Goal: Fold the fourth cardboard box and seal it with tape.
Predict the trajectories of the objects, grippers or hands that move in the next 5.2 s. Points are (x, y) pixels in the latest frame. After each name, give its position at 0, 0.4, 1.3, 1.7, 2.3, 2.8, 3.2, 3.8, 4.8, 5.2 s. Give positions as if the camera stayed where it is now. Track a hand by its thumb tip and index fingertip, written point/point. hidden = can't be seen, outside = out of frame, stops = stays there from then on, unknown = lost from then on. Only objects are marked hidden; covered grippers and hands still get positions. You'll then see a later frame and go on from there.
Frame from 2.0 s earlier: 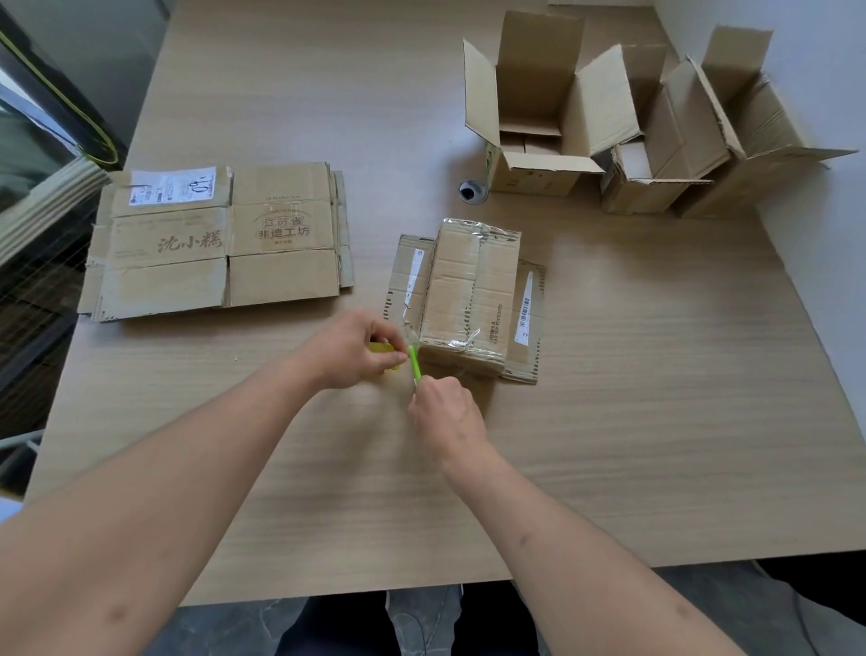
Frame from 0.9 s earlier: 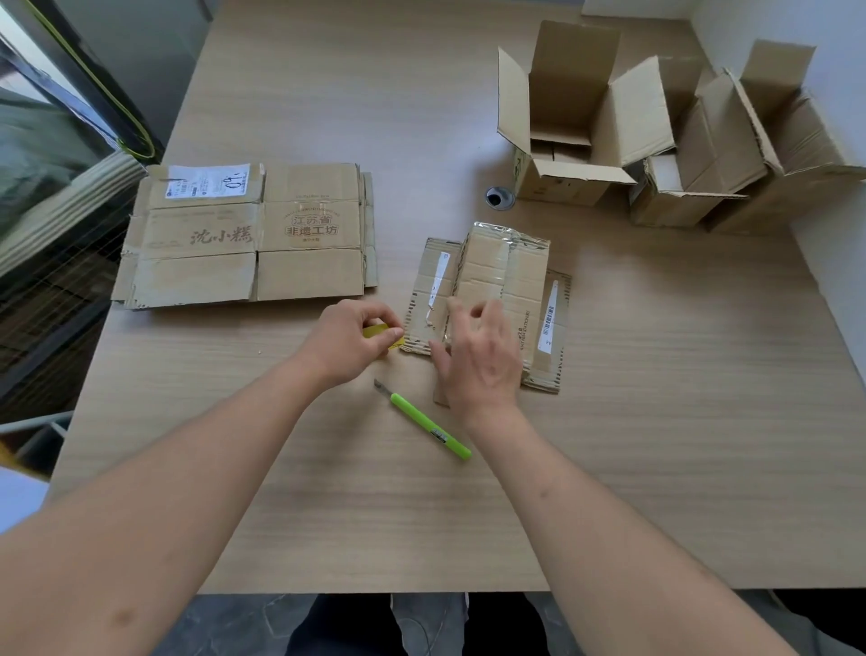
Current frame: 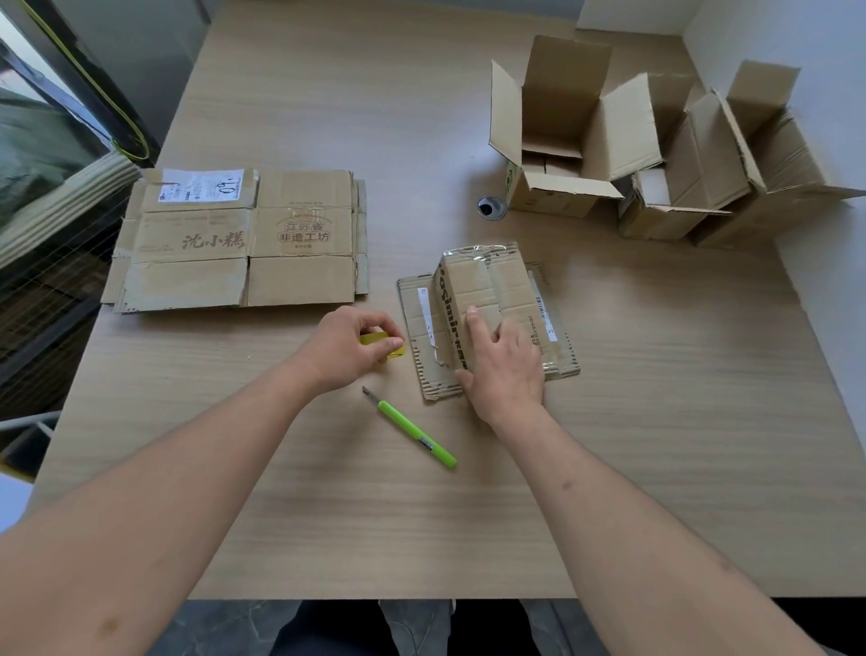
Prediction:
small cardboard box with black lettering: (489, 314) (494, 322) (494, 322) (494, 322) (494, 322) (494, 322) (494, 322) (493, 323) (502, 319) (512, 320)
yellow tape roll: (380, 344) (390, 356) (382, 363) (385, 354) (390, 345) (386, 350) (389, 347) (315, 355) (314, 371) (314, 371)
left hand: (399, 343)/(400, 346) (405, 359)/(406, 357) (397, 364)/(397, 362) (411, 368)/(402, 359) (426, 359)/(407, 350) (411, 361)/(411, 347) (403, 366)/(414, 316) (342, 371)/(344, 344) (488, 366)/(478, 334) (520, 387)/(509, 355)
right hand: (456, 366)/(476, 306) (438, 348)/(408, 330) (424, 349)/(424, 339) (425, 354)/(432, 342) (423, 359)/(422, 359) (424, 345)/(426, 349) (422, 349)/(425, 354) (459, 356)/(468, 339) (496, 401)/(506, 343) (526, 383)/(528, 364)

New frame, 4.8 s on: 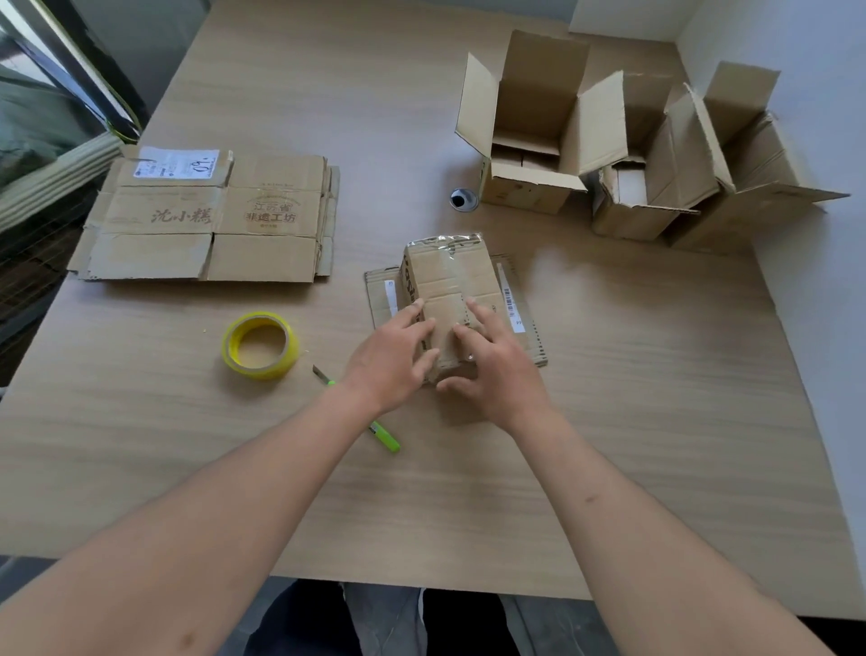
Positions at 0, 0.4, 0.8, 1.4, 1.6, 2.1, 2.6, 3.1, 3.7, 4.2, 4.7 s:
small cardboard box with black lettering: (452, 304) (462, 306) (466, 306) (477, 313) (476, 314) (476, 313) (481, 314) (510, 326) (515, 328) (496, 326) (485, 323)
left hand: (436, 350)/(430, 320) (466, 374)/(460, 343) (454, 369)/(462, 336) (449, 369)/(467, 339) (451, 367)/(468, 337) (450, 366)/(469, 337) (461, 376)/(467, 338) (473, 330)/(486, 297) (453, 370)/(468, 352) (457, 383)/(462, 364) (427, 391)/(455, 367)
right hand: (442, 388)/(457, 330) (475, 372)/(477, 351) (497, 367)/(492, 353) (496, 385)/(521, 361) (498, 374)/(517, 353) (484, 376)/(491, 328) (481, 358)/(498, 333) (520, 367)/(529, 310) (492, 336)/(526, 302) (478, 390)/(506, 377) (485, 393)/(501, 385)

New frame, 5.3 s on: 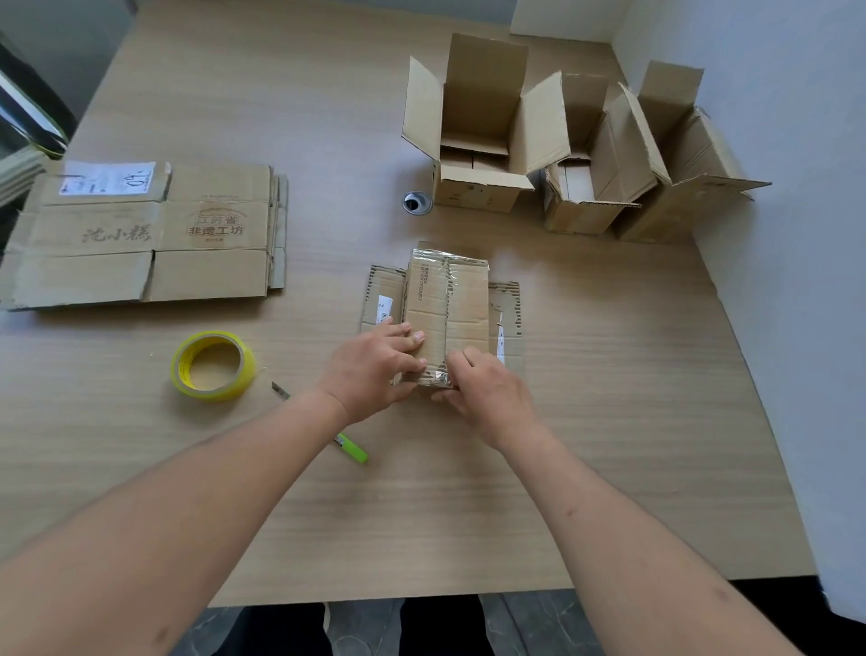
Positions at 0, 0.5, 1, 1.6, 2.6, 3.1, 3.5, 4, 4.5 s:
small cardboard box with black lettering: (445, 322) (445, 321) (439, 324) (449, 274) (387, 327) (408, 338) (427, 335) (541, 338) (689, 359)
left hand: (406, 396)/(418, 374) (394, 391)/(420, 367) (368, 369)/(410, 334) (357, 339)/(353, 317) (361, 408)/(363, 368) (357, 381)/(374, 319) (373, 352)/(386, 306) (438, 316)/(443, 273) (584, 363)/(576, 318)
right hand: (435, 390)/(456, 372) (489, 399)/(477, 392) (395, 389)/(461, 332) (471, 321)/(467, 307) (435, 373)/(459, 349) (344, 421)/(378, 398) (390, 415)/(397, 417) (499, 419)/(504, 424) (676, 448)/(676, 454)

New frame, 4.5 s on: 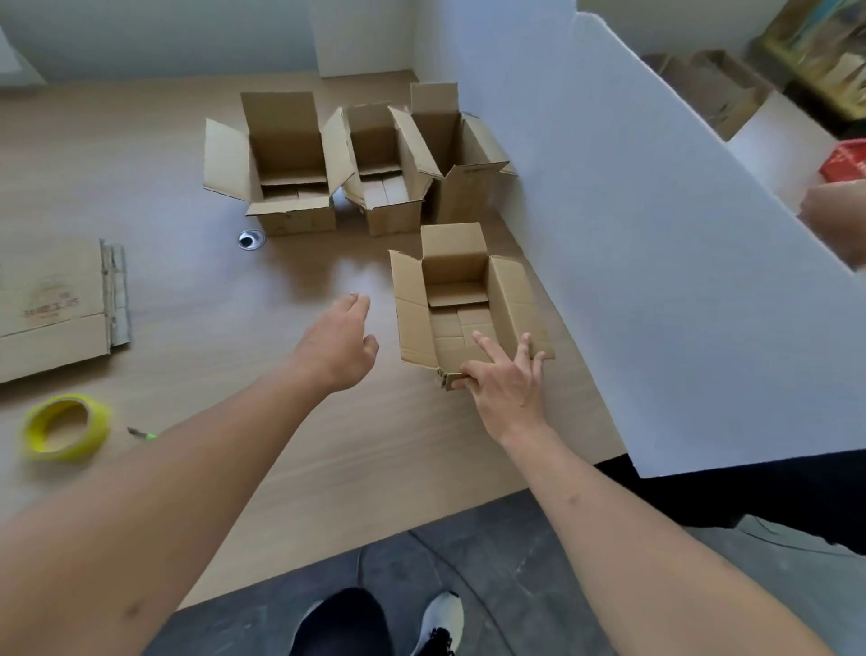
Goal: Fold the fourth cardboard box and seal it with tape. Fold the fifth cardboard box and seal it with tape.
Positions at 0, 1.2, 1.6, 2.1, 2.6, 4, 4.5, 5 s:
small cardboard box with black lettering: (463, 311) (484, 274) stops
cardboard box with red Chinese characters and white label: (34, 308) (34, 308) (34, 308) (34, 308) (34, 308) (65, 333) (58, 333) (24, 303)
left hand: (368, 335)/(361, 301) (431, 294)/(419, 280) (426, 282)/(409, 274) (298, 297)/(276, 287) outside outside outside outside
right hand: (462, 382)/(466, 387) (493, 304)/(492, 289) (464, 281)/(456, 268) (340, 269)/(334, 254) outside (23, 338)/(66, 307) outside/(63, 280) outside/(30, 248)

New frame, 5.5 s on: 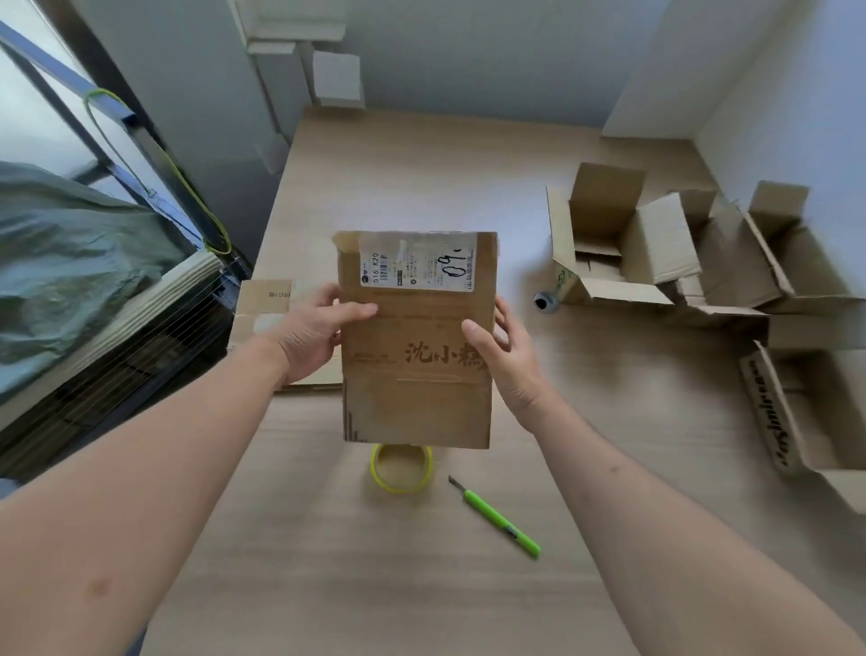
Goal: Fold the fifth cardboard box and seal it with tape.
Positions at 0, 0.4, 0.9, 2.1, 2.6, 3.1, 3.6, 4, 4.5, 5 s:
cardboard box with red Chinese characters and white label: (417, 338) (500, 360) (575, 391) (605, 427) (599, 426) (591, 425) (590, 418) (576, 409) (592, 421) (600, 441)
left hand: (379, 313)/(382, 287) (459, 361)/(466, 324) (556, 376)/(555, 360) (576, 427)/(564, 454) (586, 450)/(551, 367) (581, 444)/(559, 339) (625, 478)/(605, 398) (631, 464)/(604, 391) (607, 483)/(623, 413) (607, 483)/(623, 432)
right hand: (459, 328)/(483, 294) (532, 359)/(567, 315) (619, 401)/(638, 359) (659, 444)/(650, 409) (633, 431)/(707, 365) (625, 407)/(636, 375) (626, 422)/(619, 390) (658, 440)/(617, 442) (645, 455)/(648, 437) (672, 447)/(649, 465)

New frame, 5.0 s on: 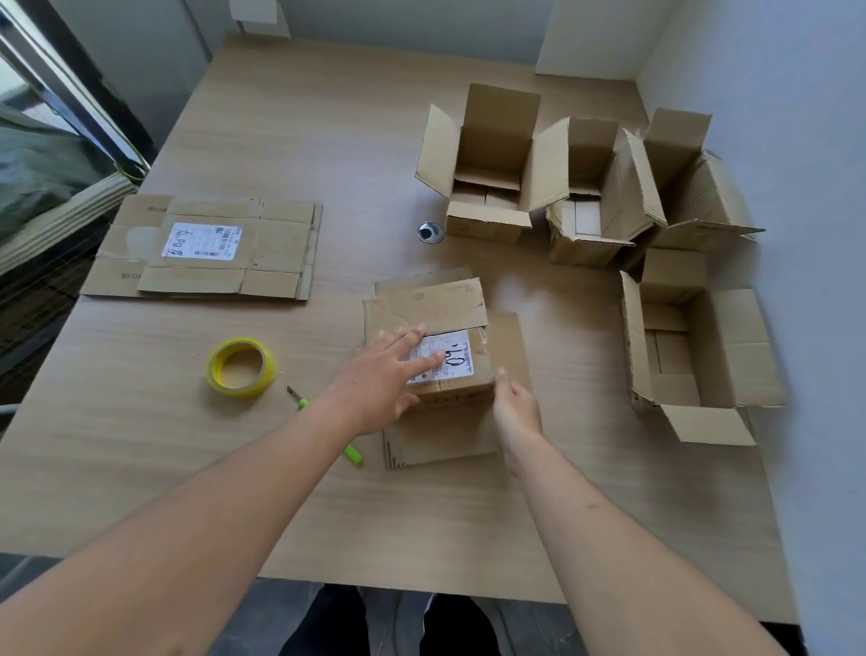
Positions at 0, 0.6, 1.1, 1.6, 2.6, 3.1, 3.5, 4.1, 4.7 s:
cardboard box with red Chinese characters and white label: (433, 358) (414, 354) (396, 345) (396, 348) (396, 346) (396, 346) (396, 346) (396, 346) (408, 342)
yellow tape roll: (241, 368) (241, 368) (236, 365) (323, 292) (373, 316) (338, 339) (331, 328) (326, 317) (321, 307)
left hand: (420, 393)/(443, 344) (365, 380)/(377, 358) (257, 397)/(273, 363) (322, 324)/(350, 310) (398, 323)/(388, 315) (384, 313)/(353, 328) (385, 307)/(335, 308) (381, 318)/(371, 292) (430, 311)/(385, 303)
right hand: (502, 367)/(485, 387) (439, 374)/(413, 336) (413, 361)/(393, 327) (402, 354)/(401, 333) (425, 330)/(423, 331) (433, 339)/(437, 349) (439, 334)/(442, 344) (438, 319)/(452, 336) (490, 314)/(483, 321)

